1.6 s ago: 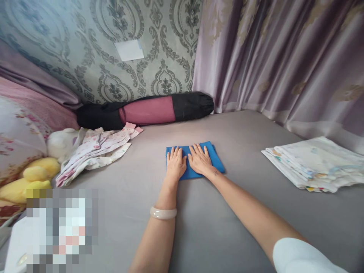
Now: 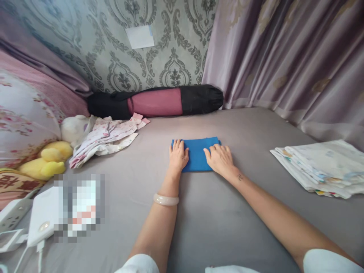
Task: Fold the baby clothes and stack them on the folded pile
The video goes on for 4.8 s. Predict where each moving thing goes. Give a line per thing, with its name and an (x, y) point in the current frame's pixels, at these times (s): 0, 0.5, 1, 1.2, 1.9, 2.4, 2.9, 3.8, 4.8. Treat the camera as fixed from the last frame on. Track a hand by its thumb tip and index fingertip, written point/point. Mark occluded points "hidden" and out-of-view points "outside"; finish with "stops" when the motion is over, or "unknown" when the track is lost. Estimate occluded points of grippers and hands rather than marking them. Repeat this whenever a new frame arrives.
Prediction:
blue folded garment: (196, 155) (198, 156) (199, 157) (199, 156) (201, 133) (197, 151) (197, 157) stops
left hand: (187, 149)/(184, 142) (181, 143)/(182, 141) (183, 145)/(180, 143) (181, 145)/(179, 143) (180, 127)/(180, 124) (173, 157)/(181, 152) (171, 175)/(181, 168) (197, 156)/(191, 148) (192, 150)/(191, 143)
right hand: (206, 149)/(210, 149) (209, 141)/(207, 141) (208, 142)/(207, 141) (210, 143)/(208, 139) (223, 123)/(217, 121) (224, 155)/(216, 154) (226, 169)/(210, 167) (199, 154)/(198, 144) (194, 151)/(192, 143)

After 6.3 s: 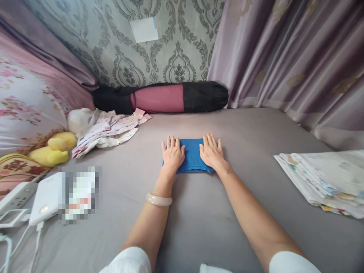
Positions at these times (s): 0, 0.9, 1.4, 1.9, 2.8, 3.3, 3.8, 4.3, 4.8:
left hand: (184, 147)/(178, 138) (179, 148)/(171, 141) (186, 150)/(178, 142) (155, 135)/(163, 137) (143, 144)/(144, 140) (141, 144)/(142, 140) (141, 144)/(141, 141) (144, 143)/(145, 139) (154, 136)/(157, 135)
right hand: (201, 145)/(204, 137) (208, 146)/(212, 139) (201, 149)/(206, 140) (192, 154)/(197, 144) (179, 150)/(184, 141) (164, 155)/(171, 144) (160, 150)/(165, 140) (165, 146)/(170, 138) (172, 145)/(177, 138)

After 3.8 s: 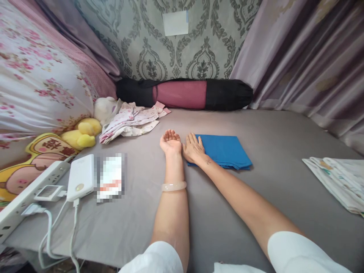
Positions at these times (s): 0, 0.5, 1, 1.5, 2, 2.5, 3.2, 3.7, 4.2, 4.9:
blue folded garment: (218, 151) (218, 151) (218, 151) (218, 151) (218, 151) (218, 151) (218, 151) (215, 151) (218, 152) (262, 154)
left hand: (165, 136)/(166, 132) (168, 135)/(170, 131) (180, 128)/(183, 127) (203, 137)/(203, 135) (207, 144)/(209, 139) (208, 145)/(207, 139) (204, 146)/(203, 141) (192, 146)/(188, 149) (195, 144)/(189, 147) (245, 140)/(233, 140)
right hand: (184, 143)/(187, 134) (189, 140)/(192, 133) (195, 140)/(199, 134) (208, 142)/(213, 136) (223, 142)/(227, 136) (220, 149)/(226, 141) (236, 151)/(235, 144) (236, 148)/(236, 150) (238, 148)/(242, 150) (285, 148)/(291, 150)

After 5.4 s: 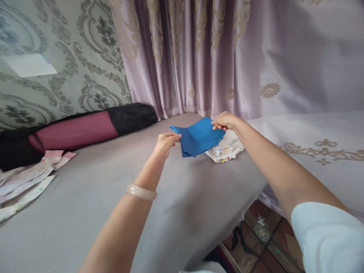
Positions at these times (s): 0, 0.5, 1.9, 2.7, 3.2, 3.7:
blue folded garment: (199, 136) (229, 123) (230, 131) (179, 142) stops
left hand: (184, 135)/(180, 139) (211, 130)/(208, 134) (220, 146)/(208, 139) (198, 156)/(196, 154) (127, 169)/(131, 169) (109, 174)/(114, 173)
right hand: (211, 125)/(213, 127) (238, 114)/(237, 119) (229, 127)/(230, 126) (219, 130)/(223, 127) unknown

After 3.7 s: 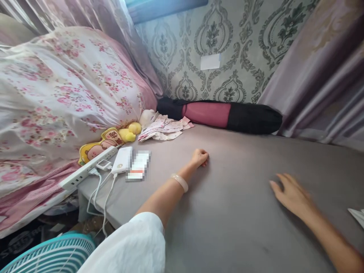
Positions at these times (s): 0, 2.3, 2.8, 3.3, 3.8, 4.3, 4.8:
white baby shirt with pink hearts: (164, 125) (166, 124) (181, 125) (208, 139) (219, 149) (224, 151) (228, 149)
left hand: (207, 156)/(210, 158) (156, 116)/(155, 117) (178, 114)/(178, 115) (216, 132)/(214, 132) (248, 155)/(242, 154) (231, 165)/(234, 156) (224, 148)/(224, 147)
right hand: (277, 181)/(280, 176) (233, 169)/(237, 164) (233, 169)/(236, 163) (240, 164)/(236, 159) (244, 161)/(244, 158) (258, 157)/(256, 164) (276, 153)/(275, 156)

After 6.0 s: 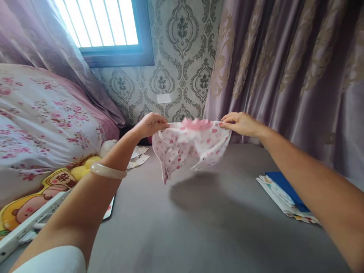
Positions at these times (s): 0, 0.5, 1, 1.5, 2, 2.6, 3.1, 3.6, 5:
white baby shirt with pink hearts: (192, 146) (189, 147) (197, 148) (201, 150) (196, 195) (193, 206) (190, 196) (191, 199) (190, 192)
right hand: (220, 120)/(224, 122) (221, 121)/(223, 125) (226, 118)/(226, 123) (232, 120)/(230, 123) (224, 134)/(223, 139) (211, 164)/(210, 166) (206, 161)/(206, 163) (197, 161)/(198, 162) (236, 187)/(238, 187)

